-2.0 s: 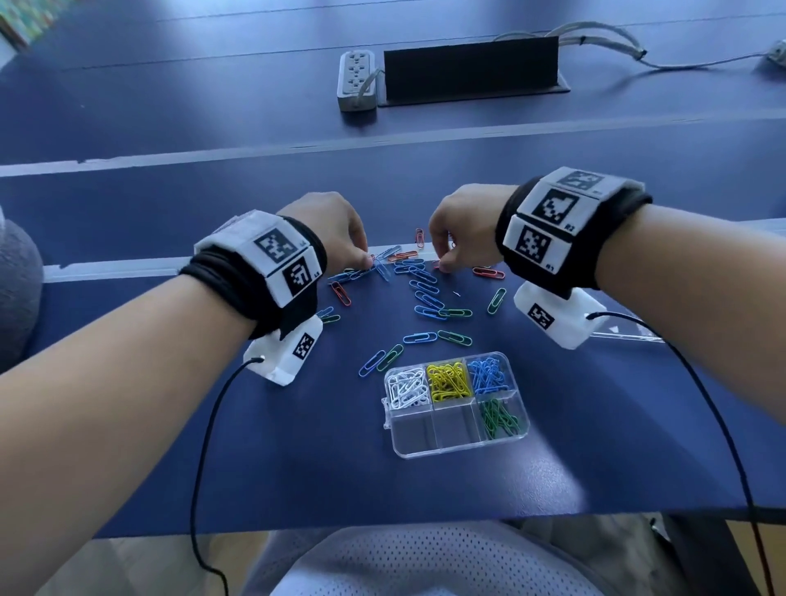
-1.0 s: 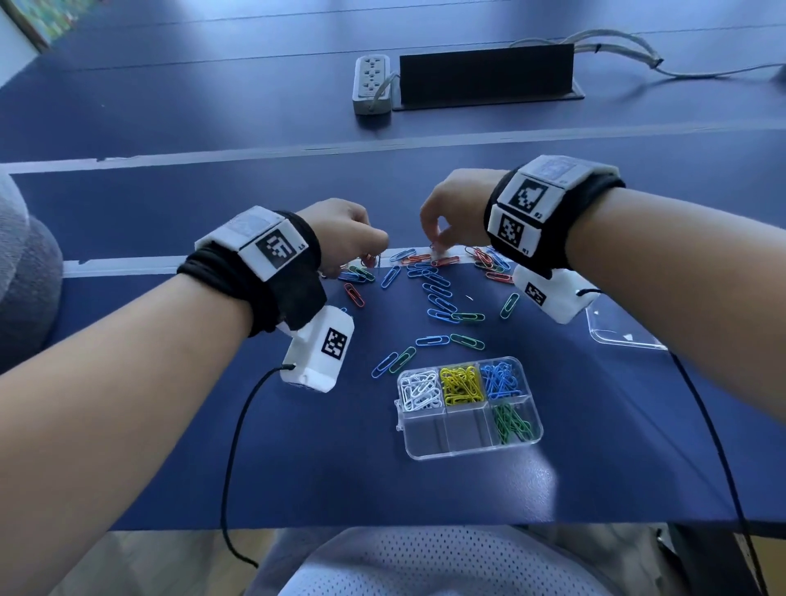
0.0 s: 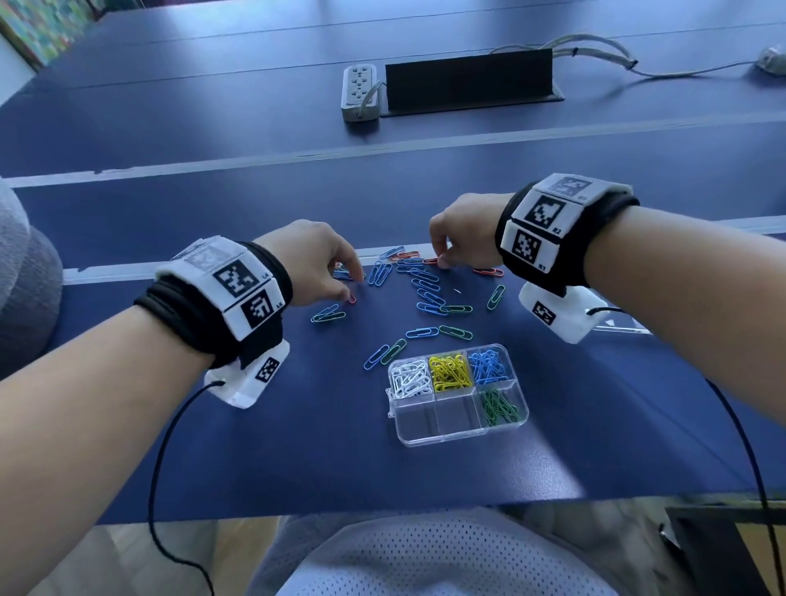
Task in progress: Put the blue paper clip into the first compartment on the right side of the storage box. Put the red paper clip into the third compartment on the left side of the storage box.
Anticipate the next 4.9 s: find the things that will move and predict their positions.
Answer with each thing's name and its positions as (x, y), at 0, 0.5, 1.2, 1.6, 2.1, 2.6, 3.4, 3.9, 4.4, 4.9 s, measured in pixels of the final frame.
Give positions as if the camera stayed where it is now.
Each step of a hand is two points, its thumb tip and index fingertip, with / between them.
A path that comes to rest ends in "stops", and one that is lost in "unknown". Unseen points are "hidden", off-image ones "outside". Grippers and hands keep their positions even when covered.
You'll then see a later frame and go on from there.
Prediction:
bunch of red paper clips: (430, 262) (422, 315) (406, 424) (419, 420) stops
red paper clip: (350, 296) (335, 282) hidden hidden hidden hidden hidden hidden hidden hidden
red paper clip: hidden hidden (326, 271) (326, 271) (326, 271) (326, 271) (326, 271) (330, 276) (334, 280) (346, 278)
left hand: (357, 294)/(364, 284) (348, 286)/(342, 288) (399, 363)/(375, 373) (393, 388)/(377, 390) (413, 391)/(413, 400) (429, 409)/(466, 390) (330, 270)/(333, 264) (339, 265)/(334, 267) (334, 280)/(333, 276) (335, 281)/(329, 283)
right hand: (436, 258)/(440, 254) (433, 244)/(458, 262) (412, 392)/(441, 401) (431, 398)/(411, 387) (450, 400)/(413, 383) (447, 392)/(430, 364) (459, 238)/(448, 247) (411, 243)/(410, 251) (448, 224)/(424, 229) (475, 226)/(473, 236)

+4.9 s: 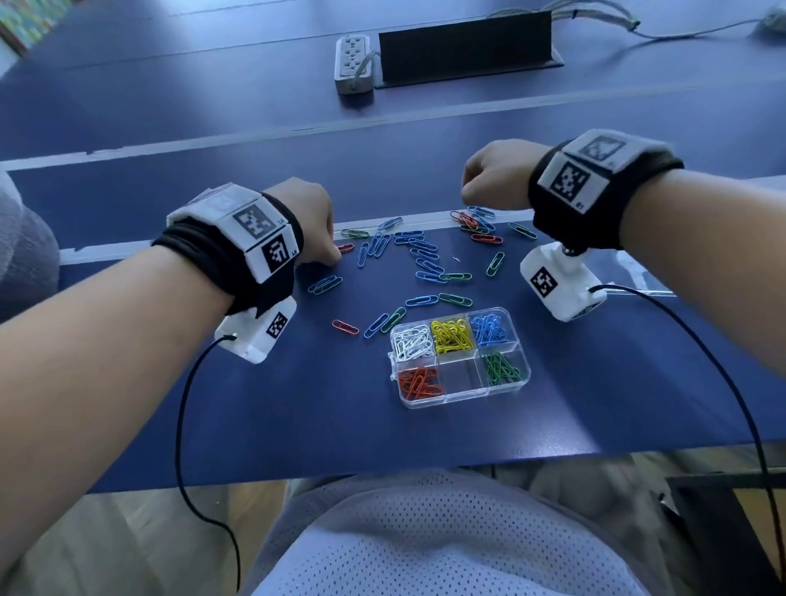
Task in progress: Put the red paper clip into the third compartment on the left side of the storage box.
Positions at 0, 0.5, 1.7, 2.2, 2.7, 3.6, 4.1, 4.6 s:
small bunch of red paper clips: (467, 221) (474, 217) (477, 239) hidden hidden (402, 381) hidden hidden
left hand: (333, 253)/(327, 255) (332, 257)/(323, 257) (358, 314)/(355, 298) (351, 323)/(351, 314) (366, 319)/(371, 318) (388, 360)/(409, 362) (412, 368)/(446, 373) (419, 371)/(457, 367)
right hand: (474, 193)/(472, 204) (454, 201)/(468, 211) (479, 248)/(500, 235) (476, 209)/(499, 231) (427, 324)/(444, 337) (430, 370)/(417, 364) (431, 307)/(399, 326) (461, 275)/(411, 287)

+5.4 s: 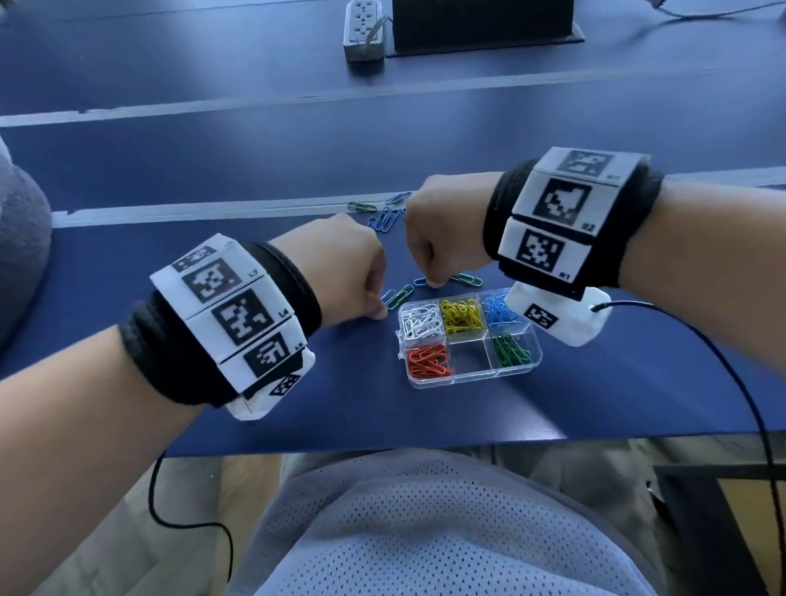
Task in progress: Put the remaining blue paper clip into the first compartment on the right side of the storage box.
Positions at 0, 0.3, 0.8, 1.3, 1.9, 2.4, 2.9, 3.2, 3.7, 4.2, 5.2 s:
bunch of blue paper clips: (437, 241) (437, 241) (437, 241) (434, 247) (431, 192) (431, 241) (454, 196) (448, 205) (425, 224) (428, 235) (419, 238)
linked blue and green paper clips: (335, 259) (335, 259) (335, 259) (334, 257) (337, 251) (346, 243) (358, 236) (365, 227) (366, 232) (370, 234) (376, 237)
left hand: (392, 303)/(375, 298) (386, 291)/(381, 296) (327, 249)/(349, 253) (334, 246)/(335, 245) (339, 245)/(336, 242) (357, 236)/(363, 232) (361, 218)/(363, 228) (360, 205)/(361, 214) (353, 208)/(370, 213) (385, 203)/(372, 224) (379, 215)/(383, 216)
right hand: (422, 277)/(425, 270) (428, 275)/(435, 276) (430, 231)/(414, 245) (412, 263)/(429, 256) (441, 203)/(442, 209) (428, 249)/(450, 238) (449, 195)/(466, 198) (440, 206)/(447, 212) (415, 223)/(438, 225) (429, 225)/(449, 229) (416, 242)/(441, 232)

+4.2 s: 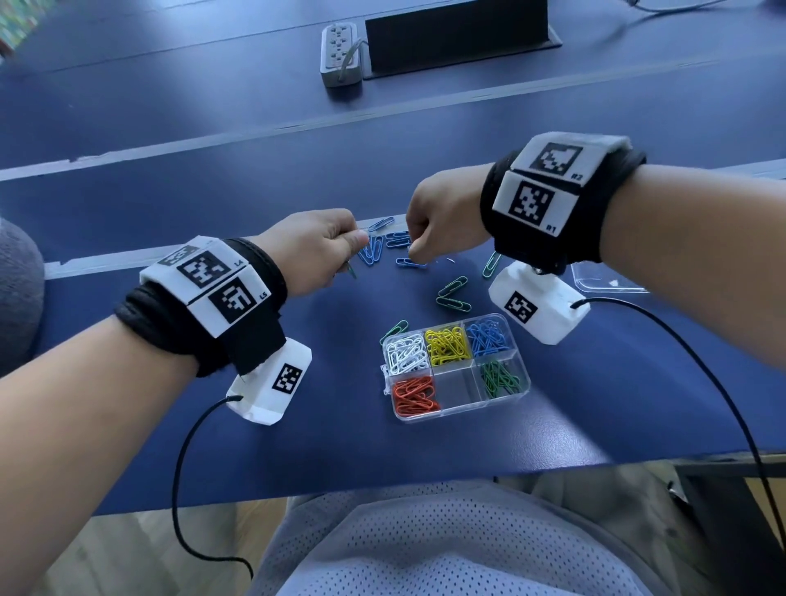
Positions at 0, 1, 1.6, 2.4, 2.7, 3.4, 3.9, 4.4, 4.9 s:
bunch of blue paper clips: (411, 261) (404, 262) (448, 200) (462, 358) (475, 370) (459, 386) stops
linked blue and green paper clips: (351, 267) (357, 270) (357, 270) (357, 270) (357, 270) (357, 270) (357, 270) (361, 273) (368, 259)
left hand: (366, 232)/(353, 256) (361, 244)/(366, 244) (342, 218)/(347, 222) (385, 303)/(428, 292) (390, 338)/(440, 332) (437, 359)/(481, 356) (461, 370)/(519, 358) (361, 270)/(369, 262) (359, 257)/(364, 260)
right hand: (412, 251)/(433, 253) (400, 269)/(426, 254) (438, 196)/(441, 210) (451, 347)/(423, 360) (444, 355)/(431, 354) (526, 281)/(487, 311) (506, 286)/(482, 309) (438, 250)/(424, 268) (379, 247)/(403, 248)

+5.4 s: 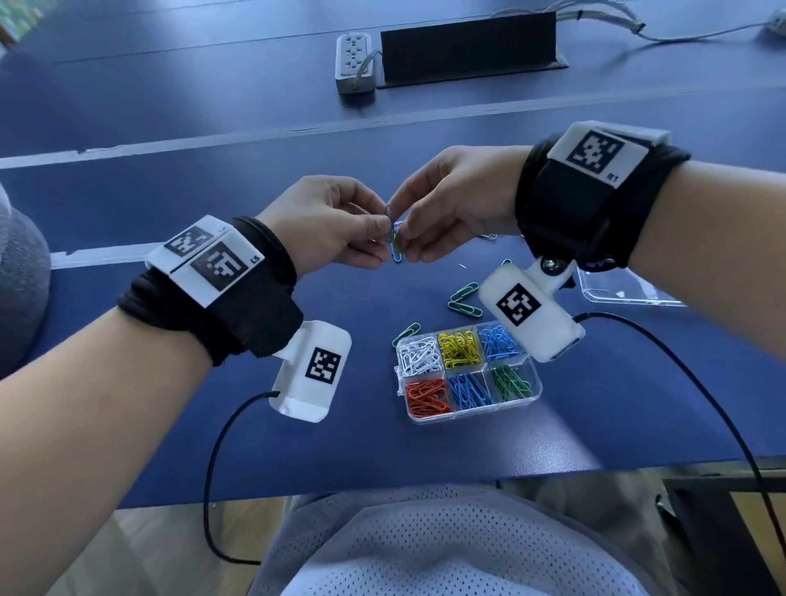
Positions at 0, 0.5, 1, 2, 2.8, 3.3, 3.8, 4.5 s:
linked blue and green paper clips: (395, 241) (397, 240) (403, 229) (404, 234) (413, 257) (427, 265) (423, 250) (421, 245)
left hand: (391, 223)/(388, 221) (383, 217)/(385, 219) (388, 216)/(384, 213) (397, 229)/(389, 227) (403, 240)/(408, 244) (415, 246)/(427, 251) (407, 233)/(413, 225) (410, 229)/(404, 219)
right hand: (402, 236)/(387, 230) (409, 243)/(394, 228) (420, 239)/(402, 225) (413, 234)/(401, 210) (410, 243)/(398, 219) (436, 259)/(429, 232) (440, 264)/(437, 228) (441, 242)/(426, 208)

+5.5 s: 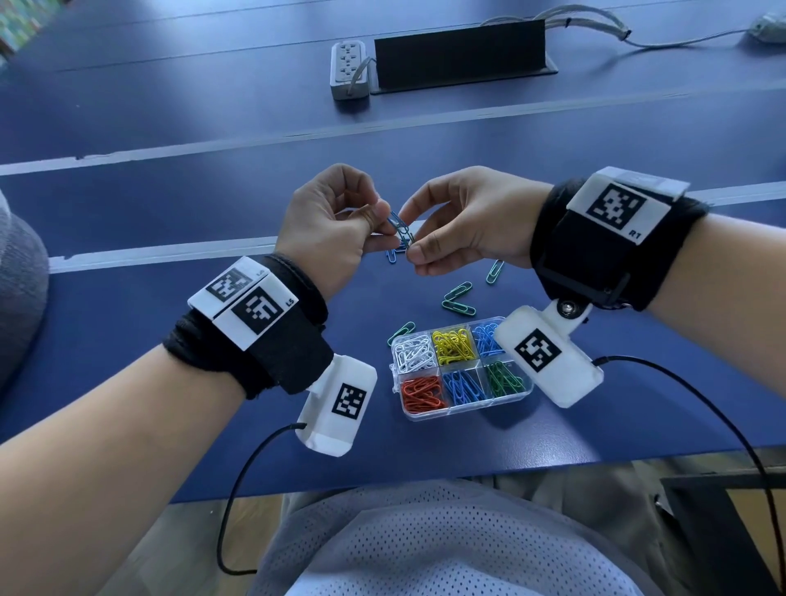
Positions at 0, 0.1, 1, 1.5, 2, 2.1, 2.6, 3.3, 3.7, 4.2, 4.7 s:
linked blue and green paper clips: (400, 231) (401, 232) (413, 229) (408, 231) (405, 199) (405, 200) (405, 215) (413, 249) (416, 221) (416, 220) (415, 209)
left hand: (382, 207)/(374, 203) (382, 210)/(376, 206) (405, 225)/(409, 195) (396, 224)/(401, 201) (394, 207)/(384, 183) (390, 202)/(381, 179) (388, 209)/(376, 185) (409, 241)/(399, 213) (394, 214)/(387, 185) (394, 215)/(398, 187) (407, 224)/(390, 190)
right hand: (409, 258)/(399, 229) (410, 259)/(400, 233) (426, 239)/(411, 233) (428, 245)/(400, 218) (412, 220)/(413, 198) (416, 223)/(412, 201) (423, 230)/(413, 216) (417, 246)/(414, 202) (434, 224)/(434, 188) (435, 222)/(429, 197) (429, 210)/(412, 187)

